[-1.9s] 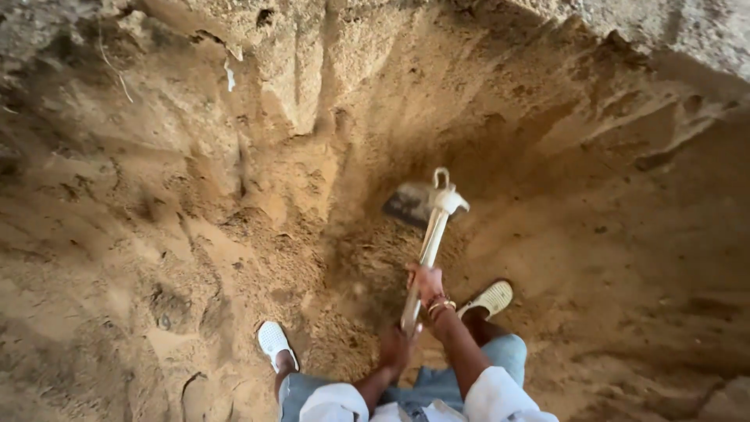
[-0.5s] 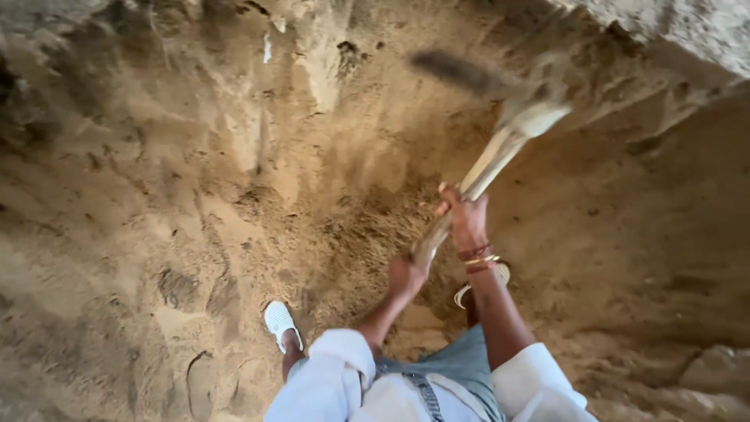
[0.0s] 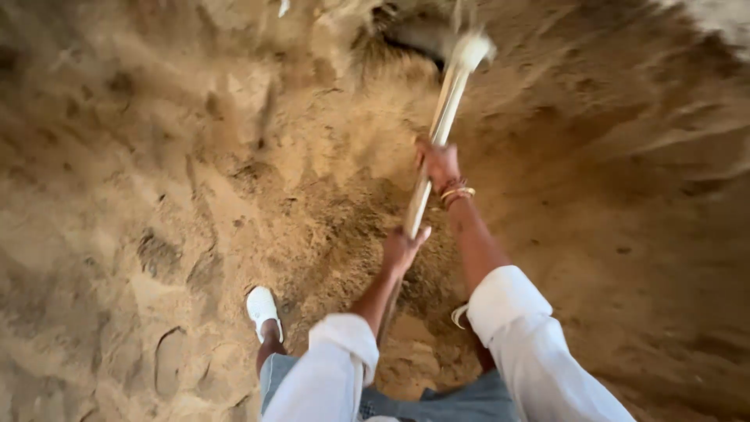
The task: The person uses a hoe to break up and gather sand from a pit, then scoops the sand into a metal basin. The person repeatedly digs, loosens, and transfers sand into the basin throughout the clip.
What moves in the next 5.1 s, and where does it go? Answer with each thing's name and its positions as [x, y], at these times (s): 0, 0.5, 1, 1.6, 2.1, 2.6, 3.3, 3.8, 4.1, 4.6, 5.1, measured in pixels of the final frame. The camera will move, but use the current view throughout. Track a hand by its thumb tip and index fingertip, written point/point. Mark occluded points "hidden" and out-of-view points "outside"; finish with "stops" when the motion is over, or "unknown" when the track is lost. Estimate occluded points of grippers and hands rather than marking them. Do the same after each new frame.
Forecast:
wooden-handled hoe: [441, 131] [423, 251] [572, 146] [423, 255] [604, 244] [616, 179] [534, 244] [700, 190] [571, 209] [468, 287] [451, 301]
left hand: [428, 229]/[416, 238] [411, 348]/[394, 353] [474, 227]/[464, 240] [407, 337]/[401, 339] [500, 302]/[483, 280] [542, 259]/[518, 265] [458, 326]/[438, 320] [601, 259]/[575, 261] [524, 287]/[502, 291] [429, 344]/[421, 342] [419, 352]/[409, 358]
right hand: [418, 141]/[417, 148] [404, 263]/[405, 268] [521, 154]/[516, 159] [401, 272]/[402, 270] [557, 251]/[548, 245] [597, 167]/[591, 173] [506, 252]/[501, 253] [679, 178]/[696, 184] [552, 200]/[559, 207] [440, 288]/[468, 290] [423, 314]/[412, 319]

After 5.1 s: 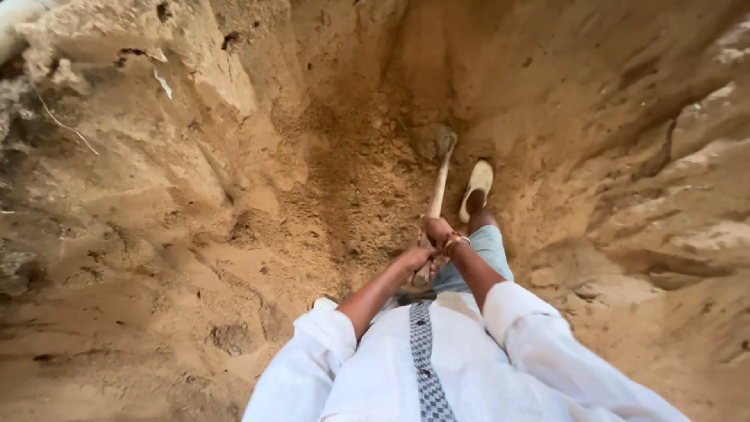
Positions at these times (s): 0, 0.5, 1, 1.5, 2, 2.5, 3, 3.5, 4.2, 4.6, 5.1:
wooden-handled hoe: [437, 199] [431, 215] [434, 264] [451, 263] [428, 265] [406, 243] [426, 153] [397, 236] [378, 252] [398, 238] [520, 175]
left hand: [442, 248]/[439, 258] [433, 272]/[430, 280] [451, 333]/[451, 338] [452, 330]/[437, 344] [435, 287]/[430, 295] [419, 268]/[413, 276] [447, 168]/[441, 179] [423, 279]/[416, 286] [387, 268]/[383, 273] [416, 268]/[412, 270] [566, 180]/[547, 194]
right hand: [427, 224]/[424, 234] [415, 228]/[412, 240] [425, 297]/[437, 293] [455, 341]/[453, 341] [433, 372]/[439, 357] [408, 383]/[426, 360] [427, 266]/[437, 256] [420, 340]/[430, 333] [395, 379]/[406, 368] [426, 384]/[435, 368] [491, 268]/[499, 265]

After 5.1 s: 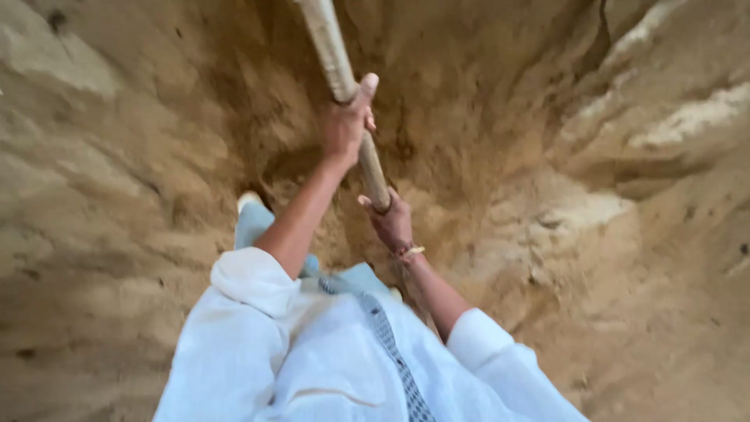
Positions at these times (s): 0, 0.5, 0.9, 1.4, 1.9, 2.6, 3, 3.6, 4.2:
wooden-handled hoe: [345, 91] outside [336, 153] [357, 179] [359, 196] [301, 77] [324, 176] [337, 193] [319, 196]
left hand: [371, 84]/[366, 105] outside/[353, 9] [353, 181]/[346, 182] [377, 217]/[372, 219] [375, 211]/[372, 214] [317, 82]/[314, 91] [356, 224]/[346, 219] [355, 200]/[354, 205] [350, 218]/[349, 221]
right hand: [359, 201]/[374, 198] [342, 96]/[348, 97] [335, 216]/[345, 222] [369, 275]/[383, 269] [389, 319]/[401, 306] [344, 197]/[358, 191] [349, 262]/[361, 255] [371, 293]/[381, 284] [397, 320]/[406, 306]

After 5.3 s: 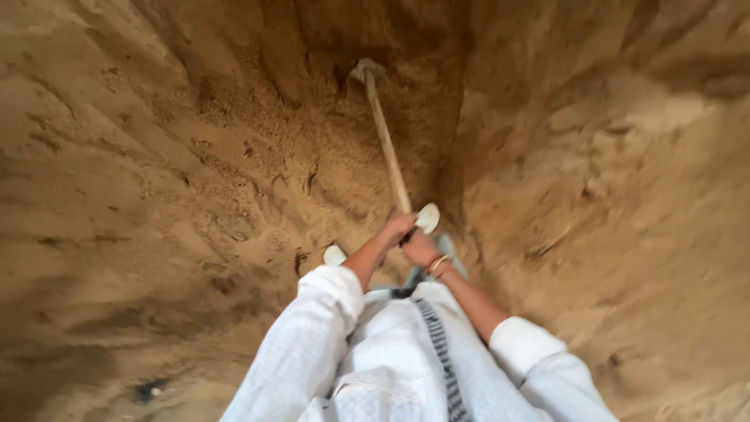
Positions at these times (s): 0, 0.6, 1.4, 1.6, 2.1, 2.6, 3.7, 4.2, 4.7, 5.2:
wooden-handled hoe: [388, 150] [367, 178] [372, 171] [373, 173] [393, 221] [419, 311] [423, 325] [425, 328] [425, 325] [426, 337]
left hand: [419, 216]/[417, 222] [398, 239]/[393, 246] [401, 209]/[395, 218] [399, 206]/[395, 212] [417, 269]/[412, 268] [437, 348]/[431, 354] [443, 356]/[440, 363] [447, 355]/[440, 358] [451, 353]/[439, 349] [459, 367]/[454, 368]
right hand: [400, 239]/[404, 239] [379, 266]/[392, 259] [387, 247]/[403, 238] [389, 248]/[404, 236] [420, 316]/[431, 295] [437, 393]/[446, 381] [436, 400]/[437, 392] [444, 400]/[445, 389] [448, 402]/[448, 398] [456, 412]/[453, 406]

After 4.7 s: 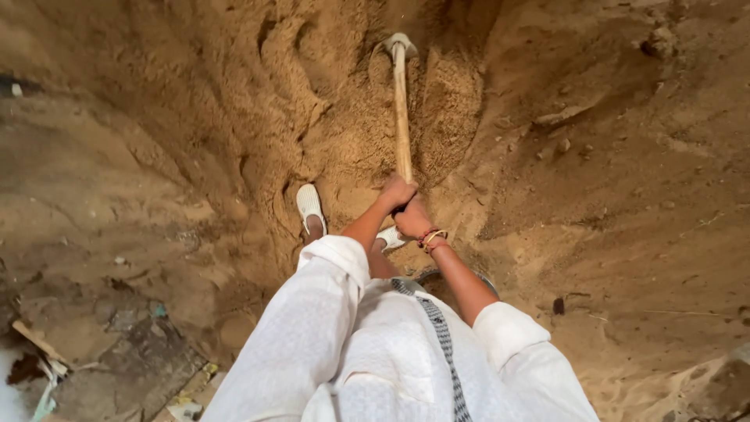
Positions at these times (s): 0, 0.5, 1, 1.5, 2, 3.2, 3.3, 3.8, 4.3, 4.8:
wooden-handled hoe: [402, 123] [398, 136] [386, 136] [378, 138] [379, 141] [361, 152] [361, 155] [352, 142] [356, 131] [347, 130]
dark grey metal basin: hidden hidden hidden hidden hidden [319, 341] [314, 344] [299, 354] [306, 349] [304, 357]
left hand: [415, 182]/[401, 181] [419, 196]/[411, 203] [400, 191]/[393, 199] [386, 206]/[378, 214] [390, 203]/[382, 208] [359, 170]/[354, 173] [362, 171]/[356, 174] [357, 159]/[343, 146] [358, 152]/[338, 131] [349, 146]/[341, 139]
right hand: [394, 210]/[395, 209] [400, 223]/[398, 220] [369, 213]/[371, 211] [351, 218]/[369, 214] [356, 213]/[372, 208] [345, 298]/[338, 304] [340, 301]/[331, 311] [303, 302]/[299, 305] [333, 287]/[319, 298] [303, 346]/[297, 351]

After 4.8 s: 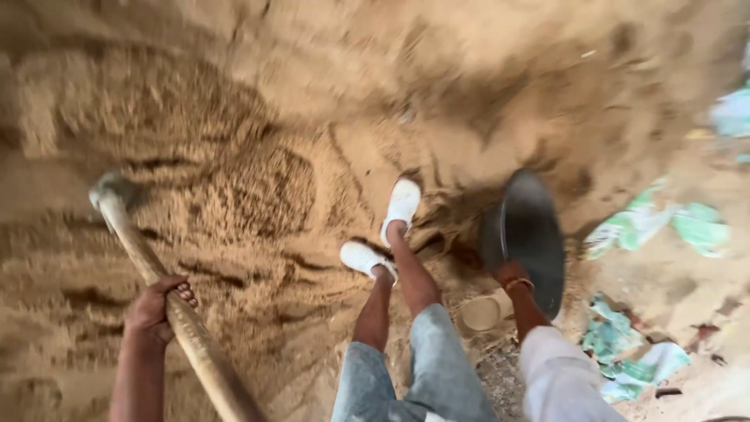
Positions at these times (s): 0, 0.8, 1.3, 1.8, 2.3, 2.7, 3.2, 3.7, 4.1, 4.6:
wooden-handled hoe: [161, 281] [164, 298] [144, 305] [148, 307] [149, 329] [202, 292] [313, 242] [302, 241] [356, 207] [638, 114]
dark grey metal basin: [526, 244] [593, 95] [542, 40] stops
left hand: [184, 274]/[184, 277] [219, 306]/[223, 302] [211, 341]/[229, 347] [243, 317]/[256, 323] [244, 301]/[271, 294] [306, 246]/[334, 258] [422, 205]/[439, 219] [370, 221]/[383, 220] [336, 163]/[345, 168] [575, 83]/[583, 88]
right hand: [505, 266]/[511, 274] [746, 142]/[741, 146] [517, 157]/[511, 153] [477, 125]/[463, 123] [267, 392]/[271, 366] [343, 310]/[361, 305] [454, 270]/[474, 275] [371, 270]/[375, 268] [498, 262]/[500, 245] outside

